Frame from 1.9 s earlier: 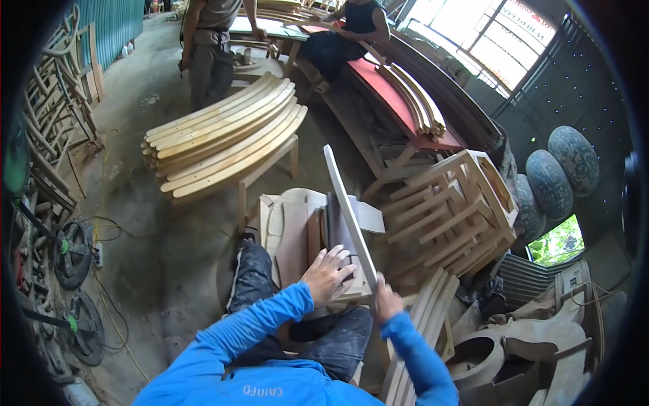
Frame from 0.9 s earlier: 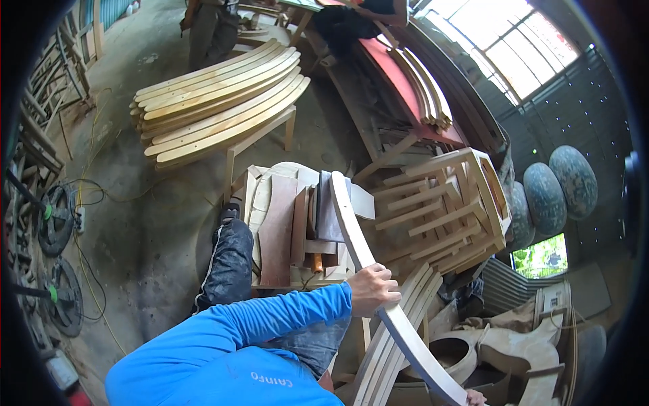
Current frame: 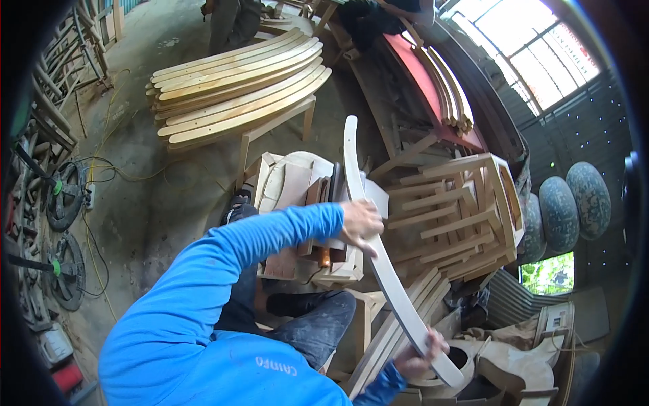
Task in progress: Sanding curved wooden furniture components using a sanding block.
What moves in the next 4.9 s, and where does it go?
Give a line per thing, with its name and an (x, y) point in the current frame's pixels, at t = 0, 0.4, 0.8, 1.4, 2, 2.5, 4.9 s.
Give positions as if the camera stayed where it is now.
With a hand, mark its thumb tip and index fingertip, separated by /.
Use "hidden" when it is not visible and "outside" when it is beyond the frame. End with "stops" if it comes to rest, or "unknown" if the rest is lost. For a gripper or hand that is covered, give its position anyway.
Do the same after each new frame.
pale curved wooden slat: (369, 239) (379, 295) (364, 190) (365, 268) (370, 221) (360, 183) (362, 336)
left hand: (371, 259)/(373, 231) (409, 345)/(399, 323) (378, 236)/(377, 206) (397, 277)/(402, 254) (395, 221)/(386, 226) (379, 211)/(379, 201) (357, 379)/(367, 360)
right hand: (438, 342)/(437, 342) outside (401, 258)/(412, 255) (395, 386)/(401, 389) (407, 345)/(421, 345) (362, 243)/(370, 240) outside

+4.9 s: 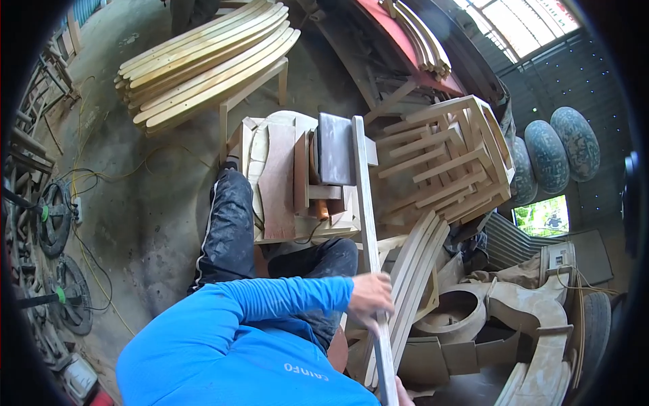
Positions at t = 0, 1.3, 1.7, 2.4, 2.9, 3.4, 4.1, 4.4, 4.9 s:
pale curved wooden slat: (375, 284) (361, 238) (358, 245) (350, 150) (362, 256) (361, 176) (366, 218) (365, 209) (344, 122)
left hand: (379, 330)/(385, 308) (368, 218)/(379, 200) (367, 235)/(378, 211) (359, 132)/(355, 114) (377, 269)/(376, 246) (376, 184)/(367, 159) (383, 228)/(378, 198) (377, 215)/(375, 186) (331, 117)/(321, 92)
right hand: outside/(394, 379) (356, 397)/(368, 376) outside/(366, 392) (348, 269)/(365, 254) (334, 378)/(348, 370) (353, 312)/(363, 308) (344, 349)/(358, 342) (351, 348)/(367, 340) (367, 194)/(373, 186)

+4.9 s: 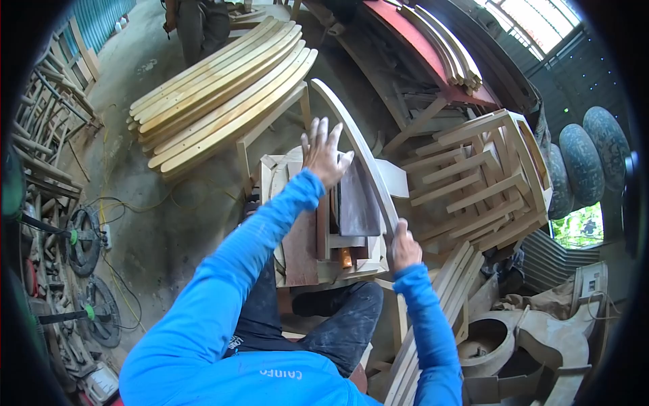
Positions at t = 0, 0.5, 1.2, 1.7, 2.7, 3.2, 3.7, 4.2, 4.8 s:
pale curved wooden slat: (365, 157) (365, 246) (318, 294) (327, 302) (307, 268) (418, 243) (402, 305) (384, 277) (360, 188)
left hand: (349, 155)/(336, 126) (349, 237)/(344, 228) (271, 226)/(300, 232) (229, 205)/(241, 201) (245, 209)/(255, 194) (436, 257)/(444, 240) (399, 333)/(412, 335) (401, 273)/(397, 253) (364, 149)/(364, 129)
right hand: (392, 238)/(399, 229) (393, 357)/(397, 339) (383, 363)/(397, 352) (393, 348)/(412, 331) (396, 343)/(378, 330) (453, 391)/(472, 388) outside outside (348, 326)/(371, 303)

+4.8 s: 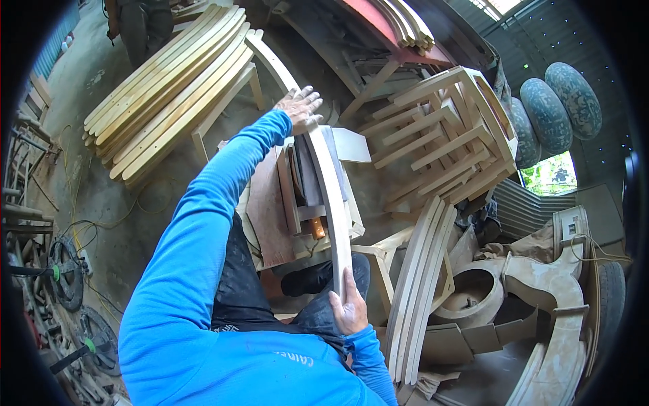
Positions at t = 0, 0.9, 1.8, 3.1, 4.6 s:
pale curved wooden slat: (321, 157) (372, 242) (354, 225) (340, 257) (410, 265)
left hand: (321, 119)/(319, 100) (385, 240)/(377, 223) (368, 237)/(364, 209) (346, 256)/(346, 257) (173, 232)/(178, 224)
right hand: (334, 297)/(351, 271) (377, 384)/(392, 374) (366, 358)/(369, 350) (368, 351)/(378, 339) (402, 312)/(427, 302)

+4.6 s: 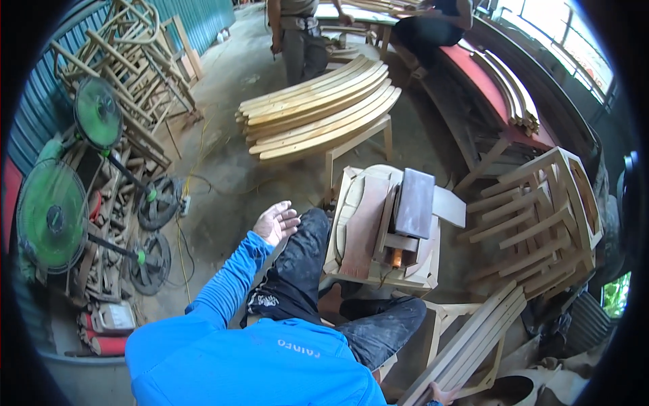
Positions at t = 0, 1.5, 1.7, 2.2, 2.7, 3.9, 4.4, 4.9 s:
yellowish curved wooden slat: hidden (350, 133) (375, 104) (385, 209) (397, 307) (403, 291) (401, 285) (396, 287)
left hand: (283, 205)/(289, 204) (327, 177)/(327, 170) (379, 228)/(385, 209) (394, 237)/(400, 236) (419, 218)/(409, 183) (414, 195)/(414, 173) (413, 194)/(415, 171) (414, 201)/(418, 178)
right hand: (433, 383)/(461, 384) (406, 301)/(421, 291) (378, 279)/(404, 258) (389, 351)/(404, 341) (382, 383)/(398, 384) (400, 364)/(420, 346) (395, 363)/(409, 344) (386, 387)/(400, 372)

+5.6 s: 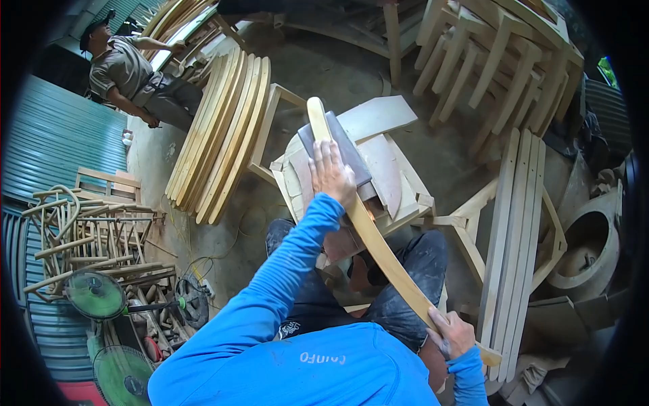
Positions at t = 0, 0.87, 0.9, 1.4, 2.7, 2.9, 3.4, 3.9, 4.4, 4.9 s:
yellowish curved wooden slat: (373, 242) (352, 208) (351, 212) (344, 181) (311, 123) (302, 106) (269, 82) (291, 112) (351, 191) (331, 160)
left hand: (346, 168)/(329, 142) (333, 160)/(312, 137) (337, 169)/(315, 145) (330, 128)/(315, 106) (319, 106)/(300, 88) (310, 89)/(293, 75) (284, 73)/(267, 65) (302, 94)/(281, 83) (368, 190)/(342, 163) (338, 140)/(316, 117)
right hand: (430, 332)/(432, 309) (395, 280)/(392, 247) (405, 295)/(403, 263) (409, 294)/(409, 267) (350, 214)/(344, 192) (336, 185)/(330, 162) (311, 136)/(307, 121) (349, 183)/(341, 164) (413, 313)/(412, 293) (380, 260)/(370, 240)

